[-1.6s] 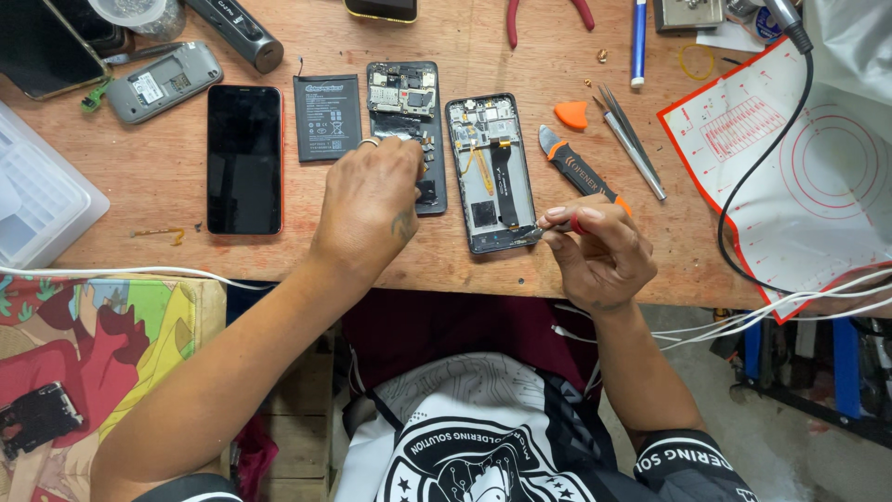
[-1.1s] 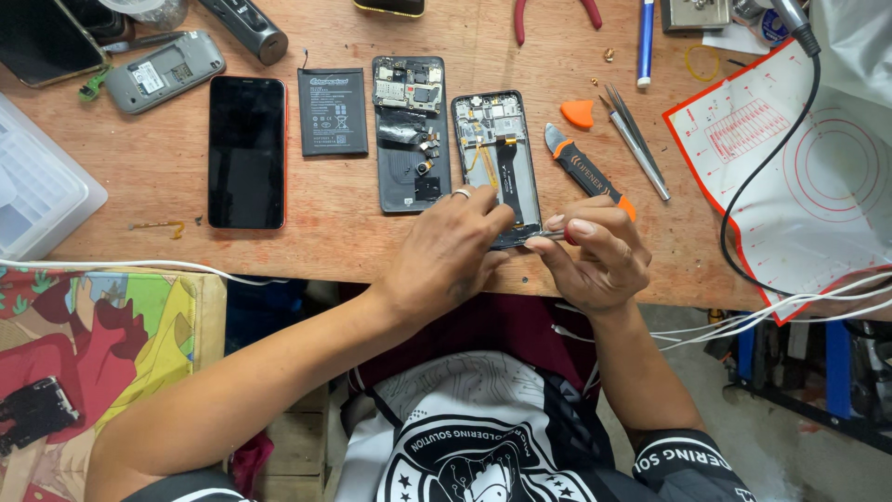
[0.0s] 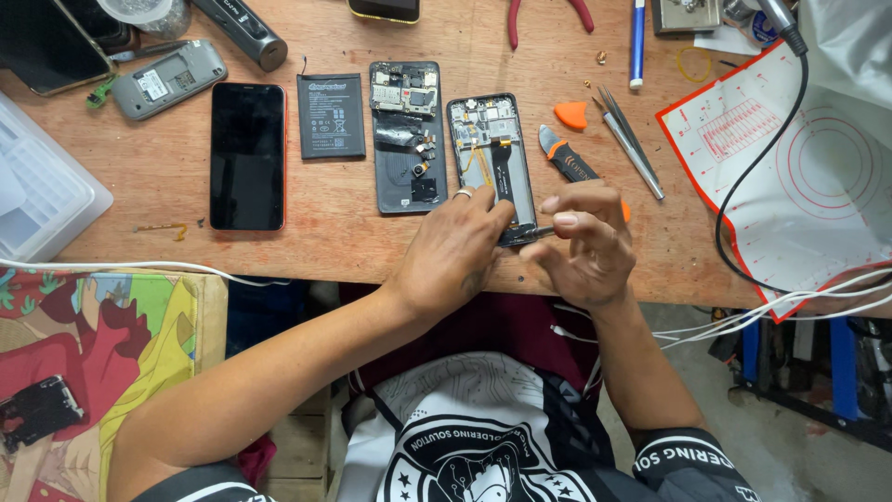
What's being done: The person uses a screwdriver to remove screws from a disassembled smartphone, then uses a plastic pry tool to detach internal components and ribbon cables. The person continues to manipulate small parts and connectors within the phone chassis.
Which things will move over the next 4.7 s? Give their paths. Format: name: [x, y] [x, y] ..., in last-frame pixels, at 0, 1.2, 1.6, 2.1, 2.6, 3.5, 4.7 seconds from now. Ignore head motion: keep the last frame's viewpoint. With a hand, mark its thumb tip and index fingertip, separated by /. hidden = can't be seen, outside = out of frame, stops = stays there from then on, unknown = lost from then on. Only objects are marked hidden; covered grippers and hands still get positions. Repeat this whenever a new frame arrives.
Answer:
red-capped precision screwdriver: [541, 231] [546, 233] [548, 230] [552, 231] [554, 227] [583, 215] [579, 217]
left hand: [494, 249]/[498, 228] [518, 252]/[516, 233] [521, 252]/[517, 233] [520, 252]/[512, 234] [519, 254]/[515, 233] [519, 248]/[513, 242] [517, 255]/[514, 243]
right hand: [524, 251]/[556, 210] [554, 230]/[570, 206] [535, 247]/[576, 207] [538, 239]/[580, 207] [552, 235]/[585, 193] [569, 226]/[631, 185] [564, 226]/[620, 190]

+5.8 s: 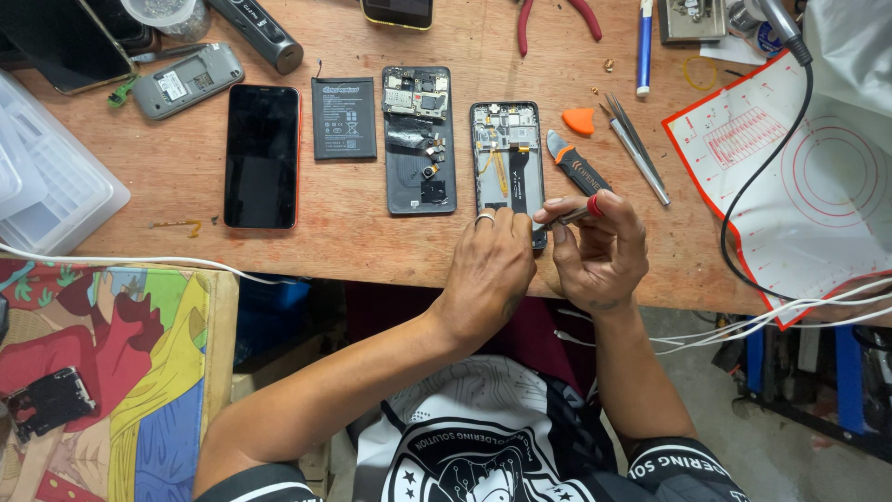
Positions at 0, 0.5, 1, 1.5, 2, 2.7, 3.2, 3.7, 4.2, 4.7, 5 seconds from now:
left hand: [522, 251]/[520, 244] [509, 238]/[503, 230] [519, 256]/[514, 231] [521, 251]/[515, 245] [507, 257]/[513, 245] [517, 253]/[517, 235] [507, 248]/[513, 229] [507, 246]/[512, 228] [513, 247]/[514, 227] [515, 247]/[520, 240] [524, 246]/[529, 244]
right hand: [555, 226]/[602, 189] [556, 228]/[605, 193] [553, 233]/[596, 195] [556, 230]/[605, 193] [557, 229]/[605, 191] [554, 231]/[616, 185] [546, 238]/[594, 209] [545, 233]/[594, 205] [575, 217]/[605, 184] [590, 211]/[630, 183] [583, 217]/[620, 189]

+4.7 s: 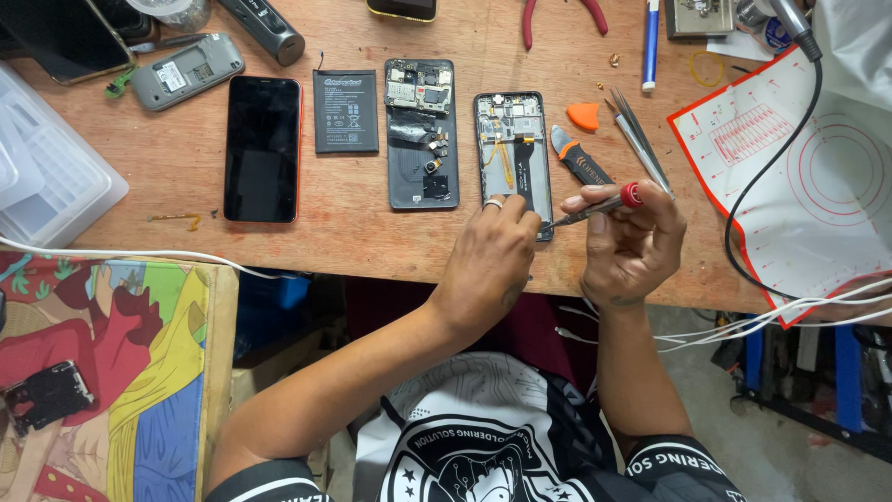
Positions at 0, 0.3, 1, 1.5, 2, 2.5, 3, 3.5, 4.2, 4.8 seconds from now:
red-capped precision screwdriver: [592, 209] [590, 212] [587, 218] [587, 218] [584, 218] [582, 215] [583, 215] [583, 216] [571, 224] [561, 211]
left hand: [521, 246]/[526, 239] [529, 245]/[535, 243] [534, 241]/[532, 241] [538, 240]/[532, 240] [542, 240]/[531, 241] [506, 231]/[508, 223] [426, 174]/[414, 177] [420, 179]/[409, 166] [520, 242]/[509, 219] [520, 244]/[506, 223]
right hand: [598, 210]/[639, 183] [590, 216]/[629, 189] [581, 224]/[623, 200] [580, 226]/[622, 200] [578, 225]/[621, 200] [580, 221]/[620, 193] [579, 222]/[620, 194] [579, 222]/[621, 195] [564, 233]/[604, 210] [545, 220]/[586, 195]

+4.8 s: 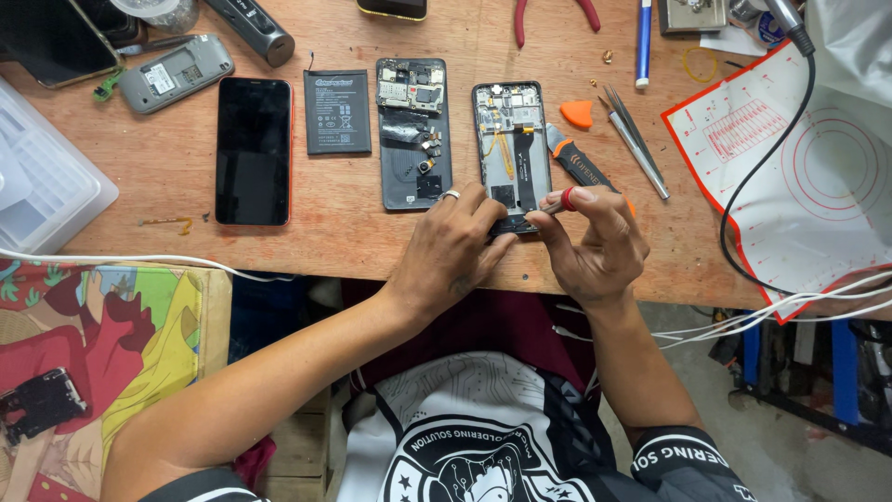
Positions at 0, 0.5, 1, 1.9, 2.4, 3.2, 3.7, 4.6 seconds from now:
red-capped precision screwdriver: [551, 208] [552, 197] [528, 208] [545, 208] [548, 209] [552, 196] [570, 198] [530, 210]
left hand: [511, 241]/[496, 220] [512, 242]/[490, 225] [510, 242]/[498, 213] [510, 238]/[500, 216] [510, 239]/[501, 217] [511, 240]/[499, 218] [514, 233]/[506, 216] [491, 247]/[488, 196]
right hand: [535, 217]/[576, 192] [526, 204]/[573, 176] [534, 216]/[540, 189] [546, 211]/[571, 188] [533, 231]/[578, 192] [541, 205]/[580, 169] [567, 203]/[622, 170] [523, 224]/[558, 193]

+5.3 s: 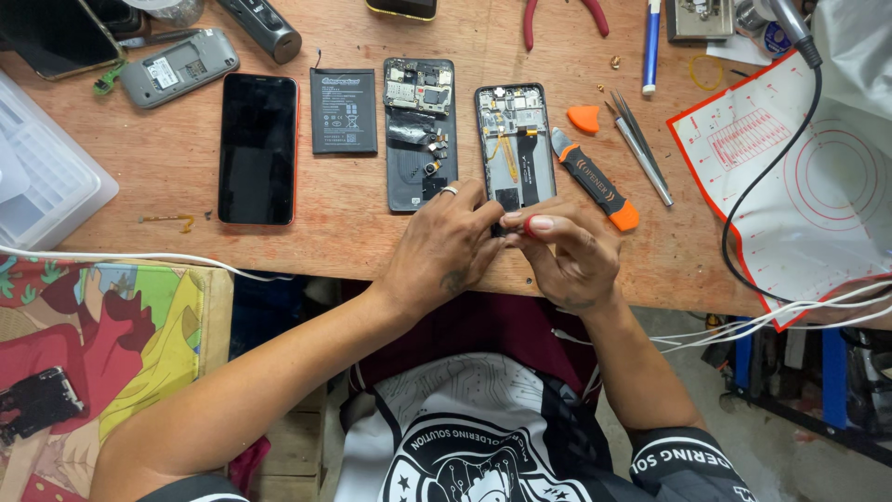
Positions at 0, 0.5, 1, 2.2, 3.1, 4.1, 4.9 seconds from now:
red-capped precision screwdriver: [520, 230] [528, 221] [535, 222] [537, 223] [532, 218] [555, 208] [595, 193]
left hand: [508, 244]/[493, 223] [503, 245]/[496, 221] [501, 247]/[496, 212] [503, 243]/[493, 229] [502, 246]/[495, 230] [507, 250]/[494, 230] [453, 179]/[432, 182]
right hand: [511, 239]/[532, 218] [523, 244]/[552, 210] [527, 227]/[560, 206] [528, 230]/[564, 205] [529, 228]/[561, 201] [536, 227]/[592, 188] [575, 204]/[654, 173]

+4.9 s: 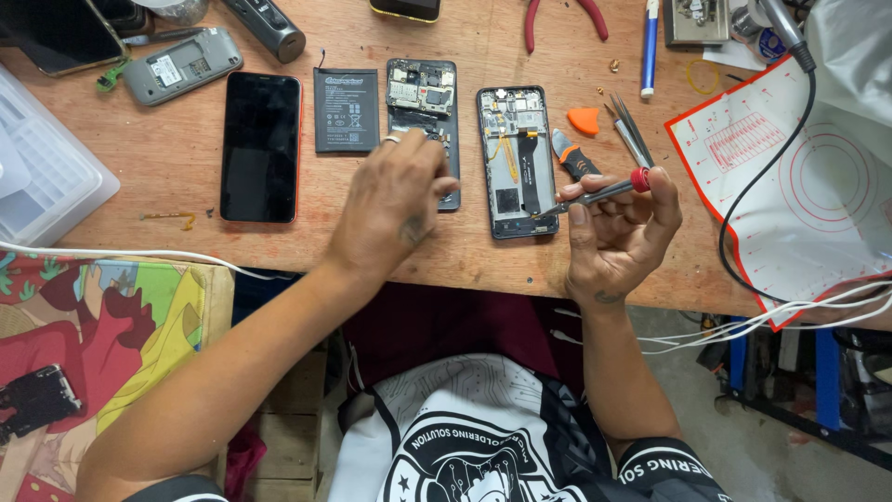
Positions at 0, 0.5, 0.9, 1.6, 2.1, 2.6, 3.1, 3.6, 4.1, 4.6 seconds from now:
red-capped precision screwdriver: [596, 195] [608, 139] [576, 164] [559, 159] stops
small black speaker cover: [524, 227] [524, 227] [524, 227] [520, 225] [516, 223] [514, 226] [516, 225] [519, 222] [539, 216] [574, 182]
left hand: [456, 180]/[435, 182] [491, 235]/[482, 195] [515, 242]/[505, 215] [512, 242]/[505, 215] [512, 241]/[505, 218] [512, 241]/[503, 218] [512, 242]/[504, 219] [506, 243]/[501, 224] stops
right hand: [577, 206]/[655, 176] [599, 161]/[643, 100] [576, 181]/[583, 152] [543, 236]/[547, 210] [539, 238]/[547, 210] [544, 243]/[559, 220] [538, 247]/[554, 214] [539, 243]/[563, 215] [561, 228]/[574, 225] [574, 205]/[590, 207]

